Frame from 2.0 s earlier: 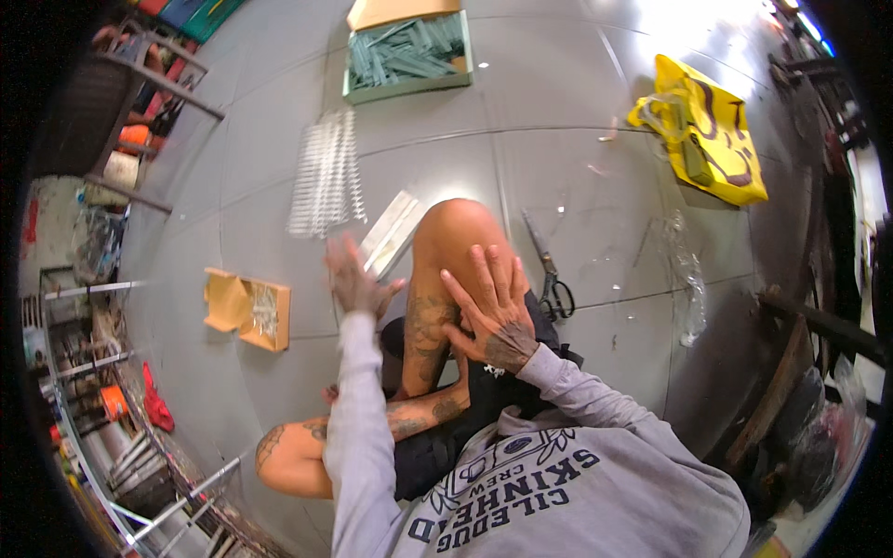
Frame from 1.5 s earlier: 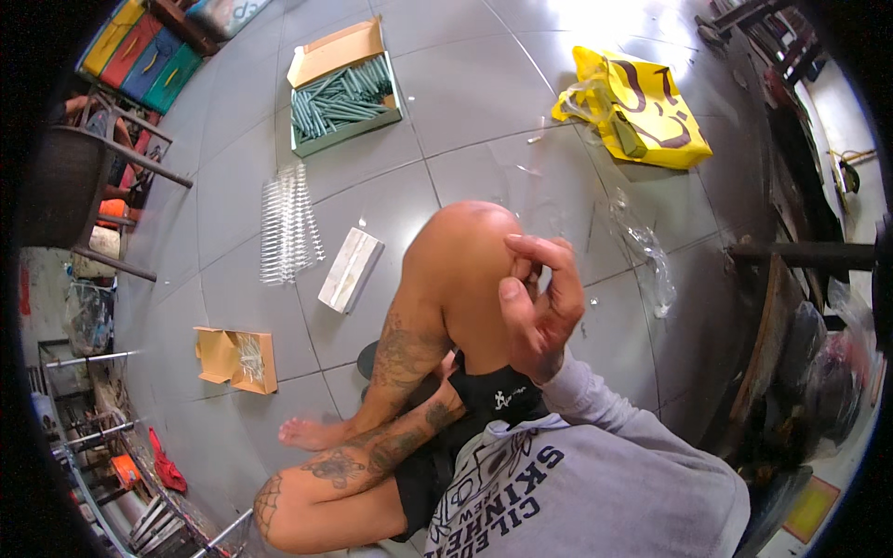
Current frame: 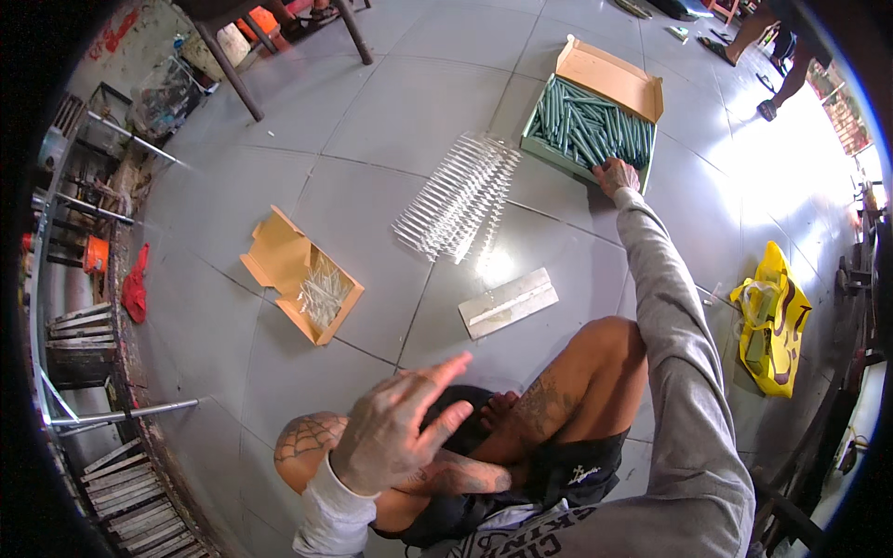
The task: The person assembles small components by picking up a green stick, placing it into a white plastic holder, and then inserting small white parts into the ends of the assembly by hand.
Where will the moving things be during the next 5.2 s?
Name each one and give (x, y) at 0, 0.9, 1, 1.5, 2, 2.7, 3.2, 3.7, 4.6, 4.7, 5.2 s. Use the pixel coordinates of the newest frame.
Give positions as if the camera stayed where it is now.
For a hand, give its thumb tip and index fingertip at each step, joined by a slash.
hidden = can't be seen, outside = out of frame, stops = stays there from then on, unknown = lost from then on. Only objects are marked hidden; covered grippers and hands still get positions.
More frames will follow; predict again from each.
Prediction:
green pen-shaped stick: hidden (404, 317) (401, 318) (441, 329) (452, 342) (519, 223) (462, 326) (437, 336) (442, 336) stops
white rectangular holder: (508, 303) (508, 303) (508, 303) (508, 303) (508, 303) (483, 309) (422, 342) stops
left hand: (471, 410)/(465, 360) (397, 308)/(414, 302) (394, 307)/(411, 300) (451, 327)/(459, 334) (460, 335)/(465, 344) (460, 340)/(452, 297) (418, 363)/(406, 319) (424, 345)/(416, 334) (420, 342)/(415, 336) stops
right hand: (593, 166)/(605, 168) (445, 339)/(446, 328) (445, 338)/(447, 326) (462, 289)/(450, 285) (453, 307)/(447, 305) (535, 260)/(535, 249) (486, 320)/(485, 314) (473, 326)/(471, 320) (476, 323)/(479, 321) (477, 323)/(479, 320) (471, 336)/(466, 314)

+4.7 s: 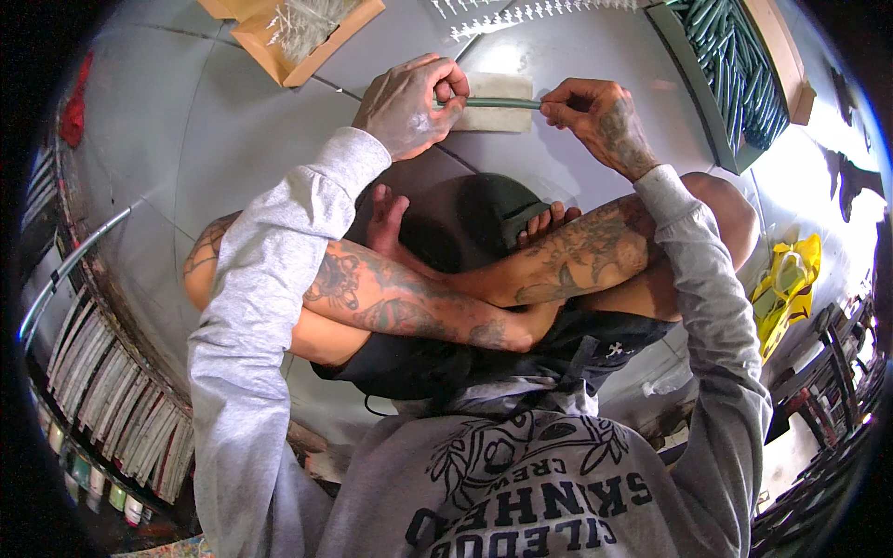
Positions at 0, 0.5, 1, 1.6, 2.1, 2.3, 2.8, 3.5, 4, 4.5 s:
left hand: (462, 102)/(454, 91) (453, 98)/(447, 88) (425, 81)/(414, 60) (452, 102)/(420, 89) (454, 101)/(425, 90) (448, 100)/(423, 91) (444, 91)/(422, 76) (460, 121)/(446, 77) stops
right hand: (548, 104)/(548, 102) (535, 117)/(537, 86) (555, 111)/(546, 78) (528, 108)/(537, 102) (525, 113)/(533, 109) (525, 128)/(530, 90) (542, 120)/(541, 85) (536, 97)/(540, 96) (532, 89)/(537, 93) (526, 98)/(536, 93)

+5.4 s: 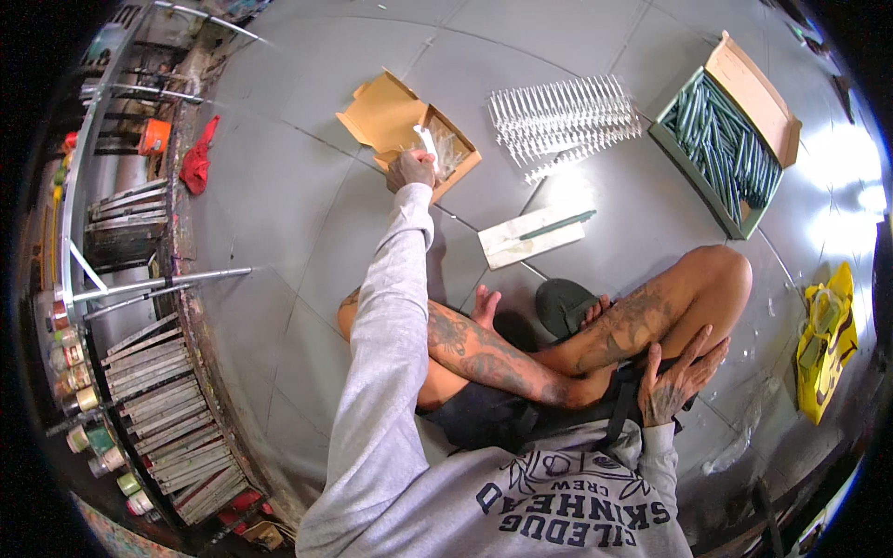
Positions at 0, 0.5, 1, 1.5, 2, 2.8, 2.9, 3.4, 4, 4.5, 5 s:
small white and clear strip: (427, 144) (402, 138) (412, 160) (422, 154) (554, 211) (568, 211) (568, 211) (566, 212) (568, 213) (555, 207) (549, 211)
left hand: (435, 157)/(428, 158) (406, 143)/(407, 142) (411, 163)/(406, 165) (423, 145)/(410, 138) (551, 198)/(544, 194) (573, 215)/(564, 204) (573, 215)/(563, 204) (563, 215)/(558, 208) (566, 214)/(564, 208) (540, 218)/(530, 212) (529, 217)/(527, 217)
right hand: (663, 348)/(714, 331) (646, 289)/(671, 253) (605, 251)/(604, 224) (598, 246)/(596, 227) (571, 218)/(566, 214) (575, 217)/(572, 206) (575, 218)/(573, 207) (572, 220)/(576, 207) (576, 219)/(579, 209) (548, 233)/(556, 226) (545, 235)/(549, 224)

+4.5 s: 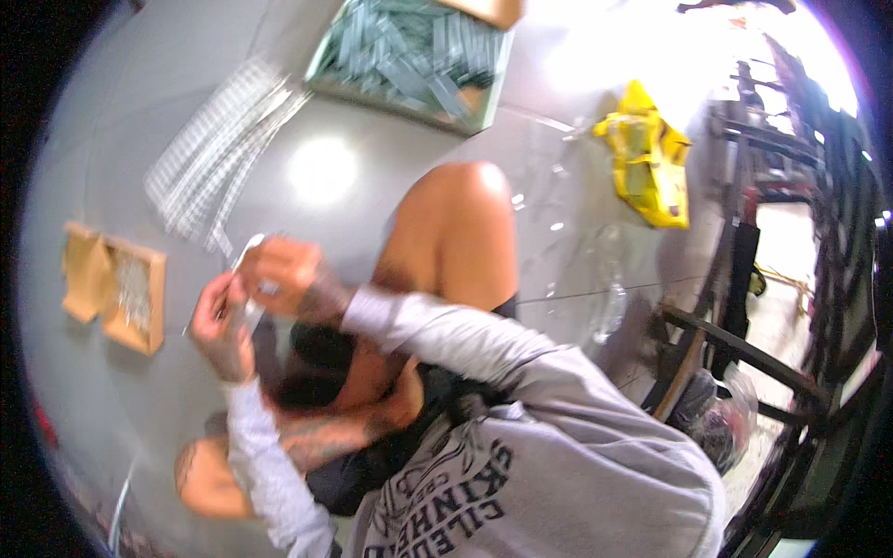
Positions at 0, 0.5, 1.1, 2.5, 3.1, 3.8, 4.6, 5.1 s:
left hand: (234, 283)/(230, 275) (228, 287)/(231, 281) (229, 291)/(232, 283) (255, 279)/(249, 275) (241, 280)/(241, 272) stops

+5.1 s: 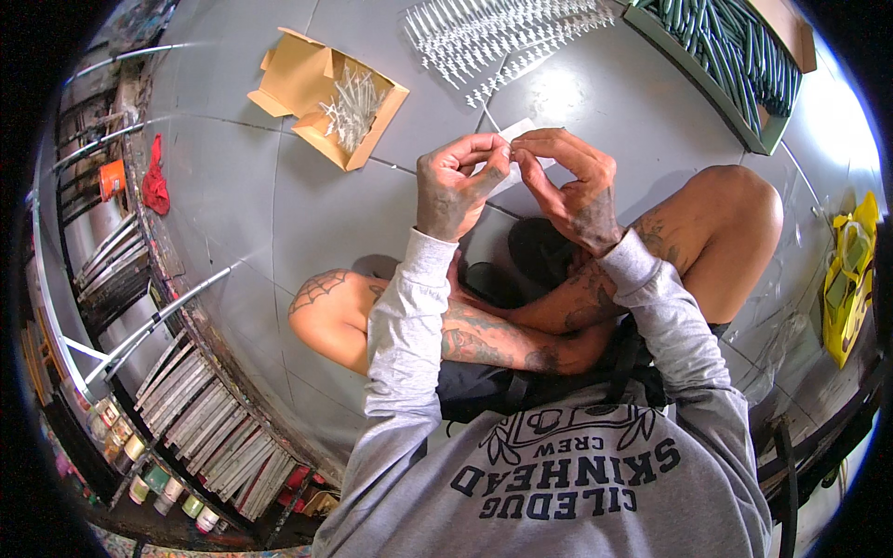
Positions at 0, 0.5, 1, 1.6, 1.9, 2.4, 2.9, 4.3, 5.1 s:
small white and clear strip: (502, 138) (506, 143) (508, 147) (508, 174) (503, 175) (488, 173) (472, 176) stops
left hand: (507, 154)/(504, 145) (507, 155)/(506, 151) (506, 156)/(507, 155) (492, 171)/(506, 172) (479, 175)/(497, 174) (454, 177)/(473, 182) (428, 179)/(445, 184) (434, 182)/(446, 185) (423, 181)/(440, 183)
right hand: (523, 160)/(522, 150) (526, 162)/(524, 151) (526, 156)/(526, 153) (539, 153)/(529, 164) (539, 152)/(527, 163) (541, 152)/(529, 166) (543, 149)/(527, 167) (525, 170)/(514, 170) (532, 161)/(519, 168)

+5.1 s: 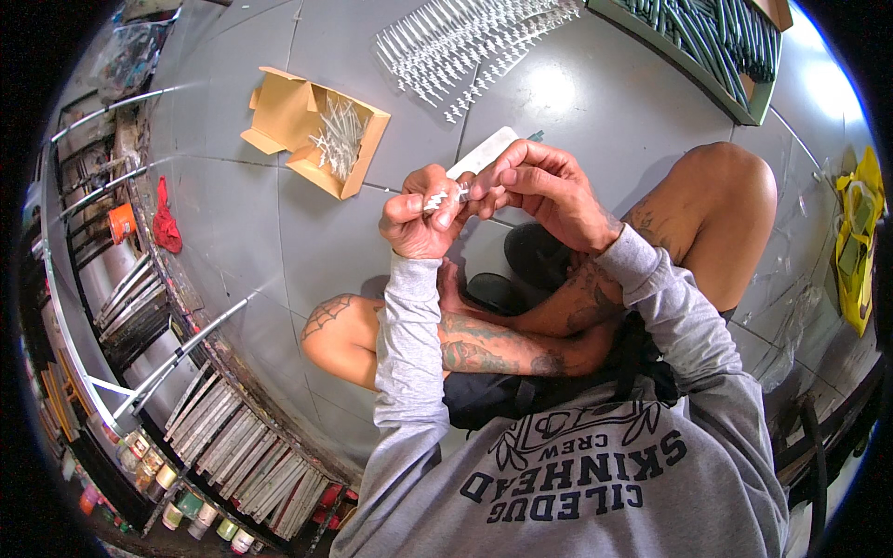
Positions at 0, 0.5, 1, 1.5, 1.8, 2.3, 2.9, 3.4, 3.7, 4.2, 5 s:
small white and clear strip: (448, 198) (441, 197) (435, 194) (430, 194) (426, 193) (419, 192) (414, 191) (408, 189) (407, 189) (403, 189) (397, 188)
left hand: (405, 206)/(423, 204) (396, 206)/(409, 206) (385, 206)/(397, 207) (381, 206)/(398, 204) (379, 206)/(393, 204) (371, 207)/(384, 206) (367, 205)/(380, 205) (362, 204)/(373, 207) (359, 205)/(371, 206) (356, 204)/(367, 204) (347, 204)/(359, 208)
right hand: (508, 171)/(496, 180) (512, 167)/(500, 176) (514, 166)/(501, 173) (516, 161)/(505, 168) (518, 159)/(505, 168) (518, 158)/(507, 165) (520, 156)/(509, 163) (522, 155)/(512, 164) (522, 154)/(514, 162) stops

